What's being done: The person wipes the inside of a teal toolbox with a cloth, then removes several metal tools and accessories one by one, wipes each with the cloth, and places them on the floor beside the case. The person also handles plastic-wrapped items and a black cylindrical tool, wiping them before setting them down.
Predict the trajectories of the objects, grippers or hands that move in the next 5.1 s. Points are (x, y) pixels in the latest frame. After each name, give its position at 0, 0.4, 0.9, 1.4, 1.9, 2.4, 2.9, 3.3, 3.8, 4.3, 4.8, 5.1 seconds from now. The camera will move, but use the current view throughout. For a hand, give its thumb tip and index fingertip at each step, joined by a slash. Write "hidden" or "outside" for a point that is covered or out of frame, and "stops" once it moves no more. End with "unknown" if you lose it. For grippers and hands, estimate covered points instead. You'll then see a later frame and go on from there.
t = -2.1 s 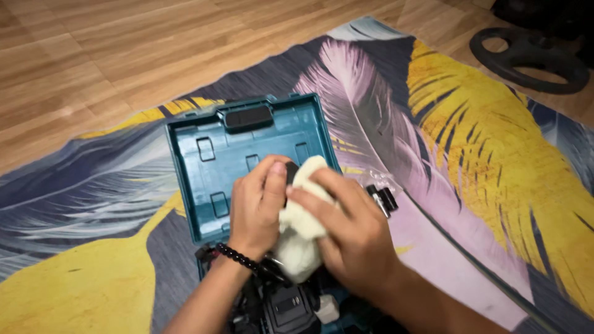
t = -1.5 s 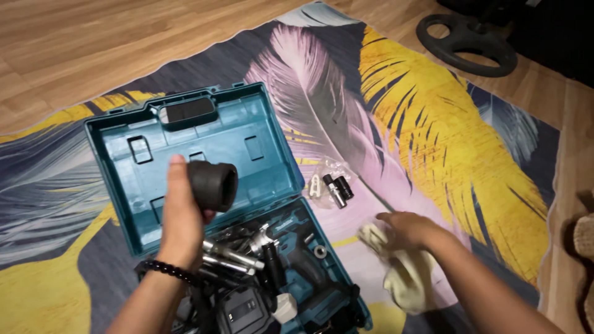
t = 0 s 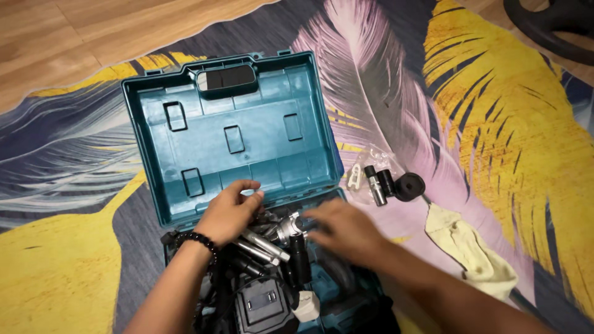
pale yellow cloth: (469, 252) (469, 252) (469, 252) (457, 250) (312, 170) (225, 224) (265, 219) (193, 259) (229, 310) (262, 232) (204, 234) (203, 288)
slim black deep socket: (299, 258) (290, 275) (295, 247) (263, 213) (247, 205) (215, 185) (177, 161) (186, 163) (208, 174) (230, 167) (194, 145) (202, 186)
left hand: (261, 194)/(256, 186) (255, 205)/(251, 197) (304, 223)/(307, 226) (261, 192)/(283, 207) (247, 178)/(271, 191) (201, 200)/(237, 169) (165, 146)/(201, 144) (179, 144)/(223, 151) (204, 150)/(250, 163) (209, 123)/(234, 136) (199, 125)/(224, 139) (188, 130)/(210, 142)
right hand: (313, 238)/(305, 213) (286, 255)/(288, 236) (304, 228)/(304, 212) (436, 265)/(450, 249) (387, 156)/(376, 134) (275, 187)/(245, 194) (302, 203)/(300, 180) (240, 243)/(222, 201) (238, 238)/(227, 239) (290, 184)/(286, 177) (280, 220)/(264, 184) (244, 245)/(226, 228)

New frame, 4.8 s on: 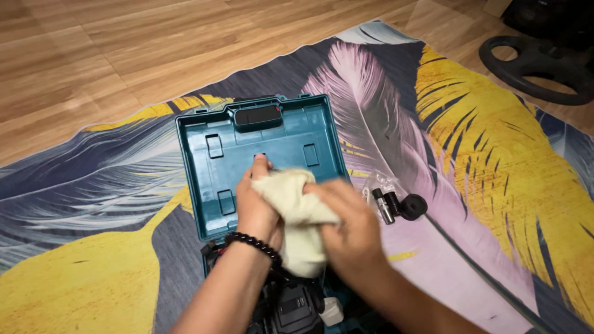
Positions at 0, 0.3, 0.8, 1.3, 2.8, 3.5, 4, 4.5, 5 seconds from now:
pale yellow cloth: (297, 213) (291, 254) (317, 215) (326, 198) (326, 174) (395, 167) (414, 241) stops
slim black deep socket: (265, 163) (277, 190) (273, 192) (282, 175) (313, 179) (333, 210) (337, 201) (385, 204) (369, 200)
left hand: (256, 150)/(272, 161) (254, 153)/(266, 162) (276, 153)/(277, 169) (284, 140)/(291, 159) (299, 177)/(297, 154) (318, 189)/(332, 163) (331, 198)/(320, 174) (323, 222)/(316, 196) (279, 221)/(281, 212)
right hand: (328, 216)/(317, 190) (300, 237)/(284, 226) (290, 249)/(294, 232) (304, 234)/(303, 216) (332, 153)/(317, 149) (407, 177)/(401, 170) (361, 218)/(339, 218) (382, 207)/(386, 206) (361, 204)/(364, 195)

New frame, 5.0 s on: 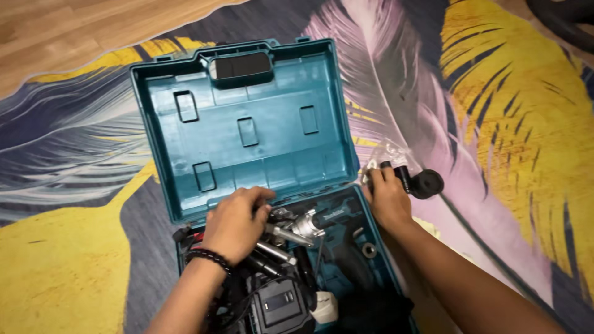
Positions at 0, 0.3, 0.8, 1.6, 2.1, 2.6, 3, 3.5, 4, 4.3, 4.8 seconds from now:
pale yellow cloth: (429, 232) (429, 232) (419, 261) (387, 228) (351, 261) (406, 165) (368, 129) (541, 214) (481, 231) (498, 231) (426, 209)
slim black deep socket: (375, 181) (377, 186) (390, 198) stops
silver socket extension bar: (291, 237) (291, 237) (297, 243) (275, 205) (289, 189) (312, 197) (330, 204) (352, 212) (329, 202) (310, 190) (310, 195)
left hand: (265, 209)/(268, 197) (274, 235)/(278, 233) (277, 233)/(279, 228) (273, 184)/(284, 184) (313, 189)/(289, 165) (308, 179)/(347, 207) (296, 174)/(322, 216) (302, 197)/(307, 249) (277, 185)/(289, 217) (259, 177)/(278, 210) (269, 177)/(280, 207)
right hand: (366, 186)/(370, 174) (371, 193)/(372, 178) (410, 261)/(421, 234) (412, 180)/(397, 177) (327, 206)/(318, 227) (360, 135)/(331, 140) (330, 127)/(329, 101) (448, 107)/(376, 120) (390, 166)/(361, 139) (424, 174)/(393, 135) (402, 193)/(384, 163)

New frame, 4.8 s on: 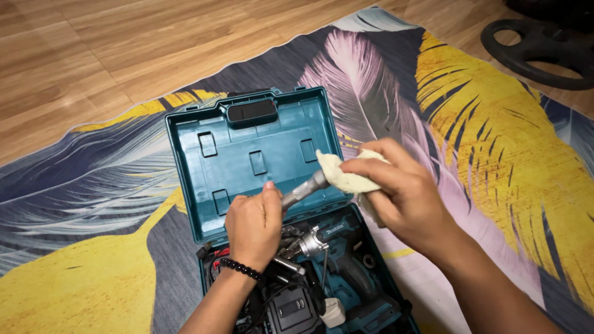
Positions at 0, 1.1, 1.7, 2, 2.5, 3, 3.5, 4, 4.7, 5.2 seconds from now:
pale yellow cloth: (353, 176) (374, 195) (358, 218) (376, 209) (384, 224) (410, 240) (414, 270) (414, 270) (414, 270) (404, 265)
silver socket extension bar: (301, 191) (320, 199) (319, 192) (327, 189) (323, 191) (274, 160) (323, 182) (375, 201) (362, 213) (375, 230)
left hand: (272, 185)/(282, 211) (286, 189)/(282, 220) (292, 187)/(291, 229) (297, 181)/(296, 223) (295, 180)/(279, 208) (247, 167)/(266, 203) (308, 193)/(312, 220) (312, 227)/(308, 217) (266, 231)/(270, 226) (284, 254)/(283, 255)
right hand: (369, 189)/(352, 167) (372, 192)/(360, 178) (365, 194)/(362, 150) (374, 178)/(367, 166) (360, 182)/(356, 181) (394, 181)/(375, 182) (372, 201)/(360, 204) (374, 208)/(376, 201) (368, 227)/(370, 223) (402, 263)/(412, 235)

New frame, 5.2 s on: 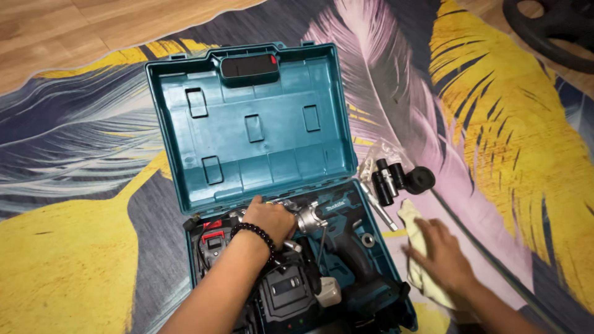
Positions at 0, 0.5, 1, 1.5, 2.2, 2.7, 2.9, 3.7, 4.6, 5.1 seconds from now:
pale yellow cloth: (420, 255) (433, 217) (332, 275) (433, 164) (414, 142) (446, 172) (392, 169) (448, 216) (427, 240) (427, 240)
silver socket extension bar: (289, 243) (282, 164) (279, 146) (349, 189) (343, 195) (331, 192) (325, 190) (319, 160) (387, 202) (384, 235)
left hand: (284, 234)/(283, 235) (277, 176)/(281, 160) (292, 158)/(286, 149) (329, 174)/(338, 220) (326, 175)/(346, 219) (344, 182)/(344, 201) (343, 197)/(317, 211) (307, 178)/(314, 213) (257, 182)/(255, 175) (191, 190)/(170, 189)
right hand: (407, 248)/(419, 220) (429, 188)/(423, 168) (298, 225)/(307, 157) (399, 124)/(396, 113) (373, 104)/(363, 92) (352, 141)/(369, 116) (351, 144)/(378, 132) (441, 185)/(447, 180) (393, 215)/(393, 228) (381, 226)/(384, 219)

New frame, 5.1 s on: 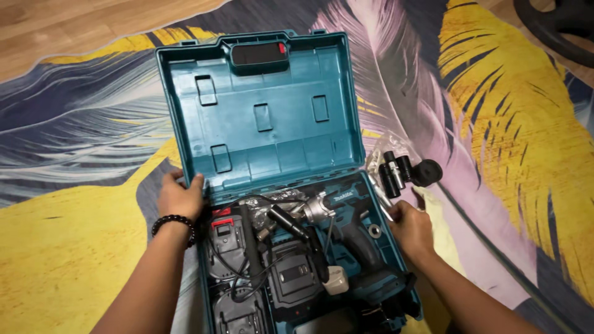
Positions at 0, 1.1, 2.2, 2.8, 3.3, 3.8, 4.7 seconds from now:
pale yellow cloth: (440, 237) (440, 237) (443, 263) (389, 273) (380, 292) (377, 315) (430, 154)
teal toolbox: (280, 186) (276, 187) (303, 240) stops
long black extension bar: (251, 245) (251, 245) (244, 252) (299, 235) (321, 194) (344, 151) (370, 198)
left hand: (200, 177)/(179, 175) (197, 179)/(177, 170) (252, 224)/(232, 223) (294, 196)/(282, 209) (335, 218)/(310, 224) (322, 180)/(336, 189) (332, 197)/(344, 237)
right hand: (388, 218)/(391, 211) (376, 206)/(379, 206) (420, 252)/(417, 244) (398, 189)/(366, 192) (346, 212)/(344, 207) (331, 227)/(315, 208) (456, 89)/(413, 94)

